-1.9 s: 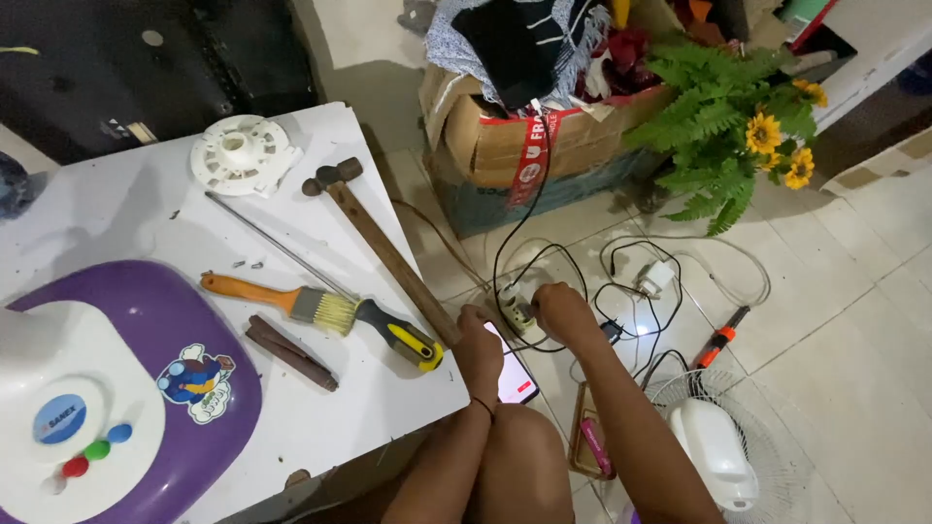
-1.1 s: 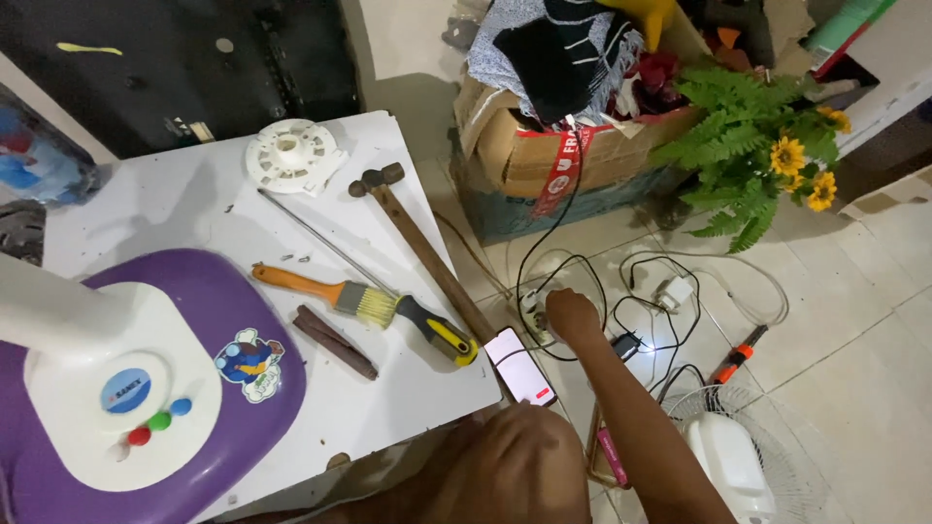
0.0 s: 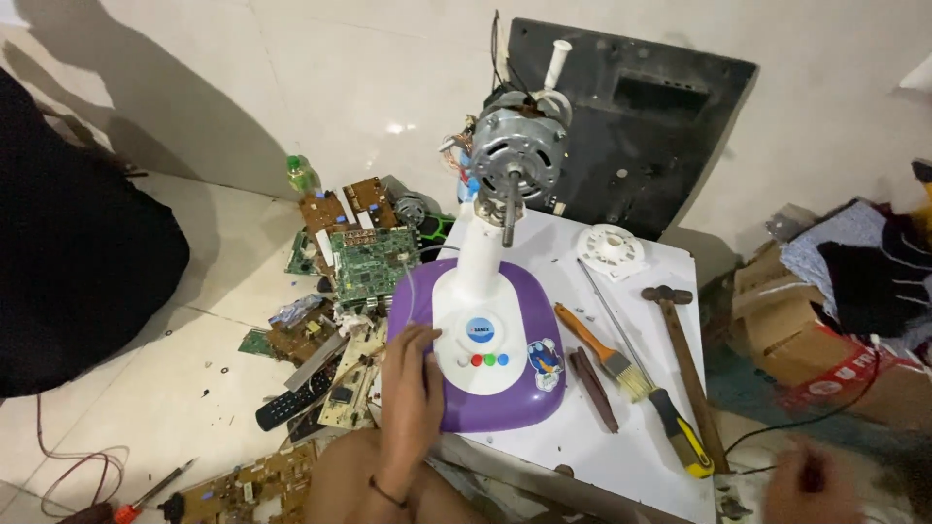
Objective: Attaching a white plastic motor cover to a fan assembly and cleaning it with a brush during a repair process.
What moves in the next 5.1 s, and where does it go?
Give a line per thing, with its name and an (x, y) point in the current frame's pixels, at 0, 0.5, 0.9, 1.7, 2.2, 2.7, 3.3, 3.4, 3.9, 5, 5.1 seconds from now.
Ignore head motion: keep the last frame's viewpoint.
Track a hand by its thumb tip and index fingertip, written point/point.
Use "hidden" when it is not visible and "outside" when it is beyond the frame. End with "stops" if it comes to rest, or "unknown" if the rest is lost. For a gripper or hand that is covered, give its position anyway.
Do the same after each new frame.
right hand: (786, 458)/(780, 459) (496, 397)/(489, 353) (496, 391)/(490, 351) (491, 393)/(479, 348) (492, 394)/(480, 347) (492, 395)/(478, 350) (480, 401)/(465, 355) (481, 403)/(465, 355) (484, 407)/(471, 366) stops

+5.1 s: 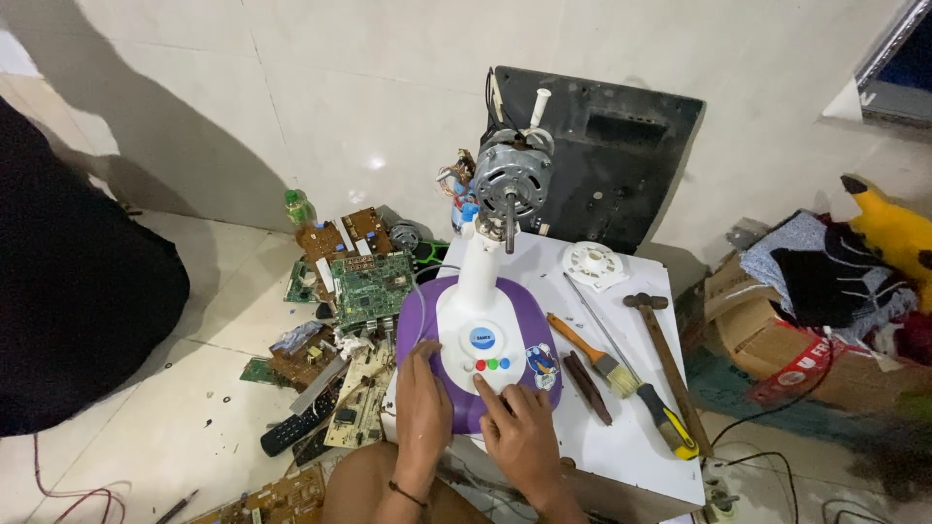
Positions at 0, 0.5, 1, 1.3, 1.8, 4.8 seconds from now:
gray power plug with cord: (721, 504) (721, 504) (721, 504) (740, 505) (740, 506) hidden
left hand: (437, 379)/(438, 348) (465, 399)/(461, 386) outside outside outside (265, 461)/(263, 445)
right hand: (491, 413)/(478, 376) (654, 447)/(652, 425) outside/(783, 523) (755, 511)/(758, 503) (764, 510)/(765, 512) (548, 454)/(566, 447)

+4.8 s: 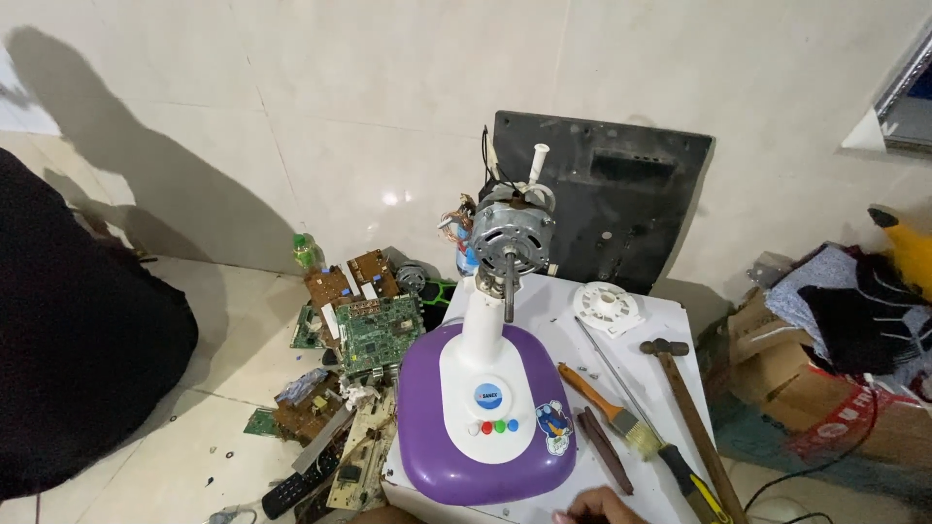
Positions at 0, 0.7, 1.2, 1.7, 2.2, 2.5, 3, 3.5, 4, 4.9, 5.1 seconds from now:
left hand: (259, 513)/(258, 494) (433, 462)/(430, 422) (483, 480)/(472, 440) (489, 482)/(476, 438) (485, 481)/(475, 442) (486, 381)/(453, 326) (504, 323)/(480, 284) (503, 328)/(476, 296) stops
right hand: (552, 508)/(572, 499) (510, 325)/(519, 315) (549, 311)/(560, 310) (543, 299)/(559, 321) (552, 305)/(557, 289) (554, 299)/(569, 322) (562, 307)/(573, 298) (571, 306)/(575, 291) (572, 307)/(587, 285) (575, 296)/(585, 297) (562, 307)/(573, 288)

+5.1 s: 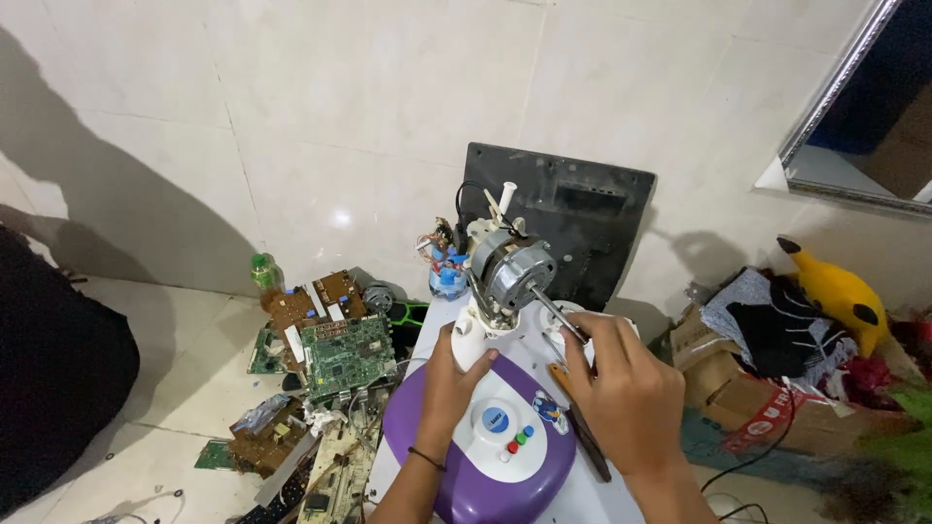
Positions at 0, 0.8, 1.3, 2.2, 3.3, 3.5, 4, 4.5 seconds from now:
right hand: (571, 336)/(583, 318) (562, 320)/(575, 308) (556, 324)/(567, 308) (557, 323)/(567, 304) (562, 320)/(571, 308) (559, 327)/(566, 319) (560, 316)/(573, 323) (569, 314)/(577, 292)

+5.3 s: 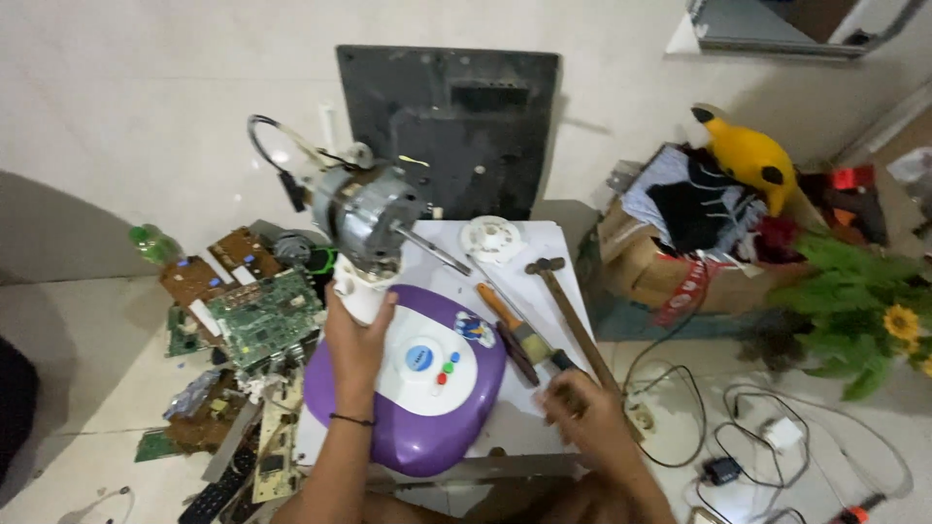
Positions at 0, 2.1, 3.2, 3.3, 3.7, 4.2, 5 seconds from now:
table fan with purple base and exposed motor: (379, 309) (379, 315) (379, 315) (379, 315) (379, 315) (379, 315) (395, 288)
white plastic motor cover: hidden outside (504, 448) (478, 435) (377, 453) (353, 464) (148, 253)
right hand: (542, 399)/(546, 398) outside unknown

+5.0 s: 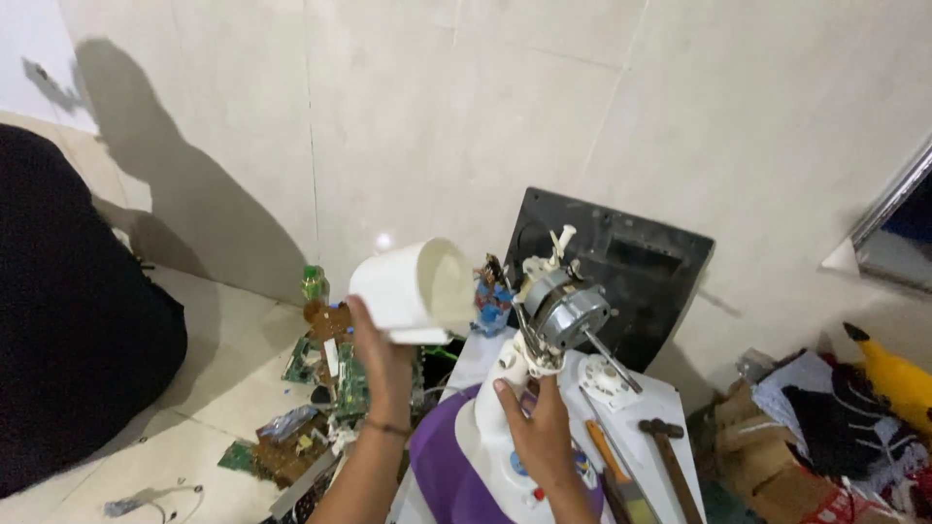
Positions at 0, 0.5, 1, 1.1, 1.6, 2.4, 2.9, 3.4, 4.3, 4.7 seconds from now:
table fan with purple base and exposed motor: (510, 386) (503, 387) (499, 386) (501, 389) (495, 385) (487, 387) stops
white plastic motor cover: (412, 291) (507, 236) (508, 225) (499, 216) (460, 198) (438, 186) (494, 204) (508, 211) (519, 246) (526, 247)
left hand: (353, 303)/(372, 286) (444, 216)/(465, 214) (442, 199)/(466, 202) (432, 194)/(451, 192) (392, 171)/(423, 159) (356, 181)/(379, 160) (419, 174)/(449, 173) (432, 185)/(460, 175) (449, 213)/(472, 209) (455, 212)/(481, 212)
right hand: (499, 390)/(520, 360) (499, 388)/(519, 373) (493, 390)/(513, 385) (495, 391)/(515, 376) (495, 388)/(514, 369) (494, 385)/(498, 377) (493, 389)/(498, 385) (495, 394)/(499, 383) (497, 394)/(501, 381) (496, 394)/(501, 389)

